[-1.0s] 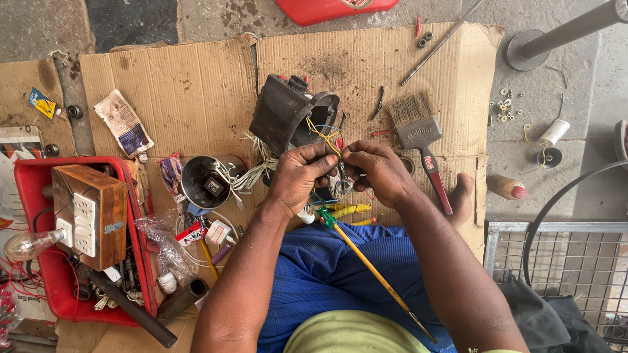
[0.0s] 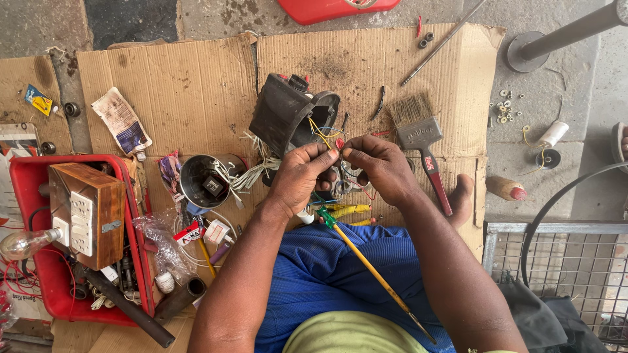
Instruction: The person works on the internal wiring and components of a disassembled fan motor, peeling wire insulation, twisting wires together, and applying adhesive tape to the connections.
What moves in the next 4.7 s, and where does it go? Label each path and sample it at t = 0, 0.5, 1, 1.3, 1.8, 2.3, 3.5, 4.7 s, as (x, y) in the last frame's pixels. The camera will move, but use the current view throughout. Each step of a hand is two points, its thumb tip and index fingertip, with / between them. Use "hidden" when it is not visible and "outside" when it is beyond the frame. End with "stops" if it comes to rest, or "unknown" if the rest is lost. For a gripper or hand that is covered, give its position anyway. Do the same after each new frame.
left hand: (333, 152)/(339, 156) (334, 149)/(339, 157) (336, 155)/(338, 163) (339, 157)/(344, 159) (336, 161)/(343, 156) (331, 160)/(339, 155) (331, 159)/(336, 153) (282, 218)/(283, 209)
right hand: (348, 153)/(343, 152) (349, 154)/(345, 144) (342, 165)/(343, 156) (349, 159)/(344, 160) (348, 160)/(342, 164) (341, 167)/(341, 156) (336, 178)/(342, 157) (325, 206)/(330, 198)

